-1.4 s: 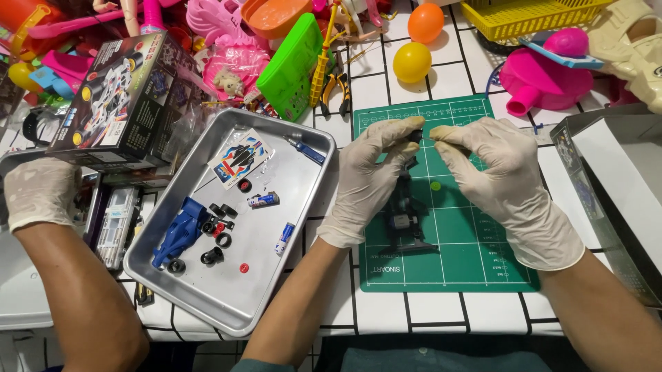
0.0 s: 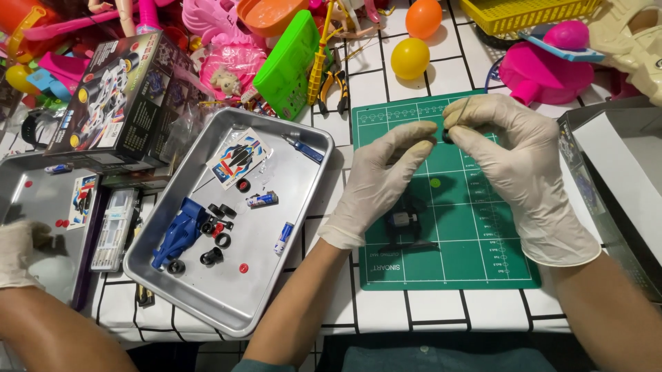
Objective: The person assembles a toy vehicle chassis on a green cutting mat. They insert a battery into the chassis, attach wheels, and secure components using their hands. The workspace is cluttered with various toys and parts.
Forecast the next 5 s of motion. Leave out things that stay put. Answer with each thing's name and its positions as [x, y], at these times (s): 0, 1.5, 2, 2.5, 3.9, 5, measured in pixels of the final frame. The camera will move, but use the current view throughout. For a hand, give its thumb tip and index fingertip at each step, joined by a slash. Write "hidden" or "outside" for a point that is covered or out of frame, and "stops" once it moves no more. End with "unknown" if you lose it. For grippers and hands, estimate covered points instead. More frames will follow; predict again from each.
black wheel with metal axle: [449, 133] [461, 194] [442, 222] [439, 223] stops
left hand: [428, 148]/[434, 128] [407, 220]/[412, 227] [405, 222]/[402, 228] [405, 214]/[404, 229] [412, 214]/[407, 219] [408, 215]/[407, 215]
right hand: [451, 128]/[453, 124] [461, 200]/[448, 193] [460, 221]/[448, 218] [455, 223]/[446, 217] [449, 219]/[442, 216] [447, 224]/[443, 217]

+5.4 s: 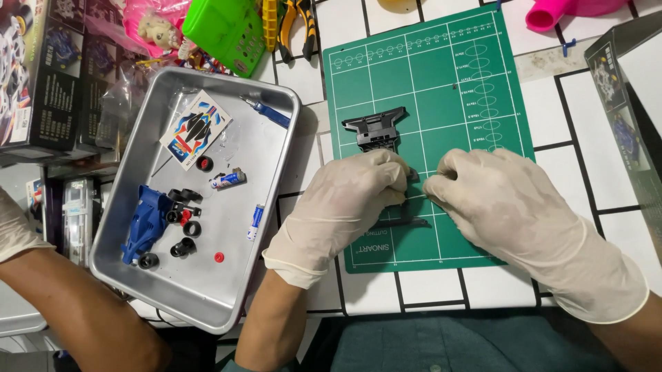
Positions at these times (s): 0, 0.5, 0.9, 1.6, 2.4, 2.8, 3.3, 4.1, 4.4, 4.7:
black toy car chassis: [379, 139] [382, 145] [381, 147] [380, 149] [379, 165] stops
black wheel with metal axle: [419, 196] [416, 201] [410, 202] [406, 202] [403, 205] [402, 203] [397, 205] [392, 207] stops
left hand: [395, 196]/[390, 194] [398, 196]/[395, 197] [393, 196]/[392, 194] [385, 195]/[391, 190] [382, 225]/[370, 203] [381, 222]/[372, 199] [375, 224]/[370, 202] [372, 221]/[367, 205] [370, 221]/[370, 205] [371, 224]/[362, 198]
right hand: [439, 190]/[440, 190] [430, 197]/[433, 198] [425, 202]/[425, 200] [419, 199]/[417, 202] [416, 203]/[412, 199] [414, 201]/[411, 199] [412, 205]/[404, 197] [422, 203]/[404, 203] [405, 202]/[394, 204] [397, 203]/[393, 201]

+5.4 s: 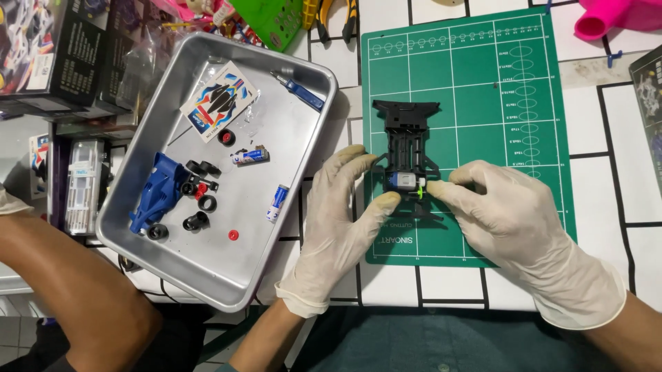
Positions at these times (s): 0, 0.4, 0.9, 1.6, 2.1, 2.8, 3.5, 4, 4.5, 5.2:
black toy car chassis: [407, 153] [413, 110] [419, 112] [415, 111] [419, 111] [424, 111] [430, 113] stops
small green gear: [420, 192] hidden hidden hidden hidden hidden hidden [444, 169] stops
black wheel with metal axle: hidden hidden [500, 156] [480, 155] [464, 160] [457, 164] [456, 168] [457, 166] [464, 165] [474, 165]
left hand: [394, 200]/[376, 160] [429, 164]/[396, 109] [443, 168]/[417, 119] [442, 172]/[403, 114] [441, 174]/[401, 110] [442, 176]/[405, 112] [444, 178]/[410, 111] [444, 177]/[411, 108] [444, 176]/[420, 121] [445, 175]/[418, 118]
right hand: [456, 186]/[430, 183] [496, 158]/[451, 149] [474, 154]/[458, 154] [484, 168]/[485, 139] [471, 162]/[473, 155] [464, 163]/[468, 158] [459, 169]/[465, 164] [468, 166]/[467, 163] [459, 168]/[466, 162] [457, 175]/[460, 163]

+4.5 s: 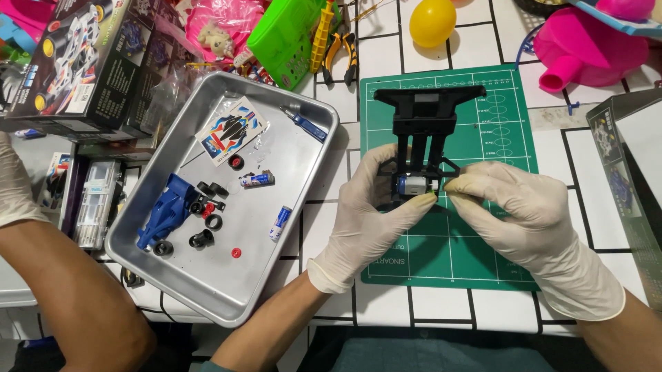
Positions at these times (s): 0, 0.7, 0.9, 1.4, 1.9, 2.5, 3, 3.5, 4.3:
right hand: [447, 193]/[452, 188] [445, 199]/[447, 189] [452, 203]/[458, 174] [453, 206]/[457, 180] [451, 207]/[456, 179] [451, 206]/[461, 180] [450, 212]/[459, 188] [447, 208]/[457, 189] [446, 206]/[456, 187]

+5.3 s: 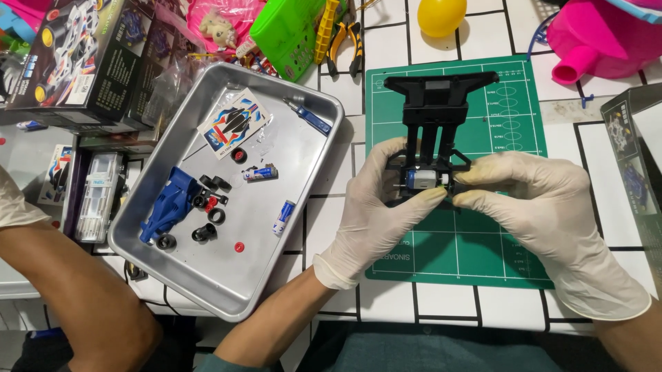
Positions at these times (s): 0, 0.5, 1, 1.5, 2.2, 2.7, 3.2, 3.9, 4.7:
black toy car chassis: [431, 137] [433, 138] [431, 135] [429, 133] [428, 133] [426, 134] [439, 143] [452, 142] [451, 142]
black wheel with metal axle: [458, 187] [459, 187] [458, 186] [458, 184] [457, 184] [454, 184] [467, 188] [480, 186] [477, 183]
left hand: [442, 194]/[419, 145] [443, 196]/[420, 145] [444, 194]/[421, 147] [445, 191]/[420, 142] [445, 190]/[419, 141] [446, 189]/[422, 142] [418, 165]/[430, 143] [359, 213]/[357, 168] [204, 213]/[201, 194]
right hand: [456, 205]/[465, 175] [456, 205]/[464, 180] [458, 203]/[463, 175] [456, 200]/[459, 171] [457, 201]/[460, 170] [460, 188]/[456, 145] [467, 168]/[460, 155] [481, 164]/[480, 149] [479, 164]/[476, 150]

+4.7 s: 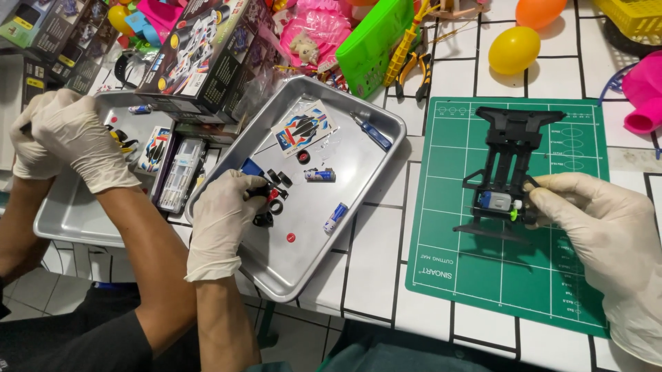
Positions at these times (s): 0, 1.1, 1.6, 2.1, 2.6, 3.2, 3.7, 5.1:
black toy car chassis: [507, 170] [499, 175] [548, 133] [540, 95] [529, 110] [527, 112] [528, 114] [522, 118]
small green gear: [514, 214] [508, 212] [547, 179] [544, 133] [539, 143] [533, 146] [536, 144] [530, 150]
black wheel with metal axle: [530, 214] [524, 212] [561, 179] [558, 134] [552, 143] [548, 144] [550, 145] [543, 152]
black toy wheel: [259, 191] hidden hidden hidden [486, 138] [487, 142] stops
left hand: [266, 201]/[266, 184] [433, 224]/[454, 205] [493, 154]/[510, 135] [475, 134]/[478, 114] [489, 150]/[494, 128] [490, 154]/[496, 132] stops
right hand: [534, 195]/[533, 182] [525, 194]/[518, 183] [570, 158]/[570, 146] [562, 111]/[565, 100] [555, 121]/[556, 110] [553, 127]/[550, 115] [554, 126]/[551, 115] [536, 141]/[543, 122]

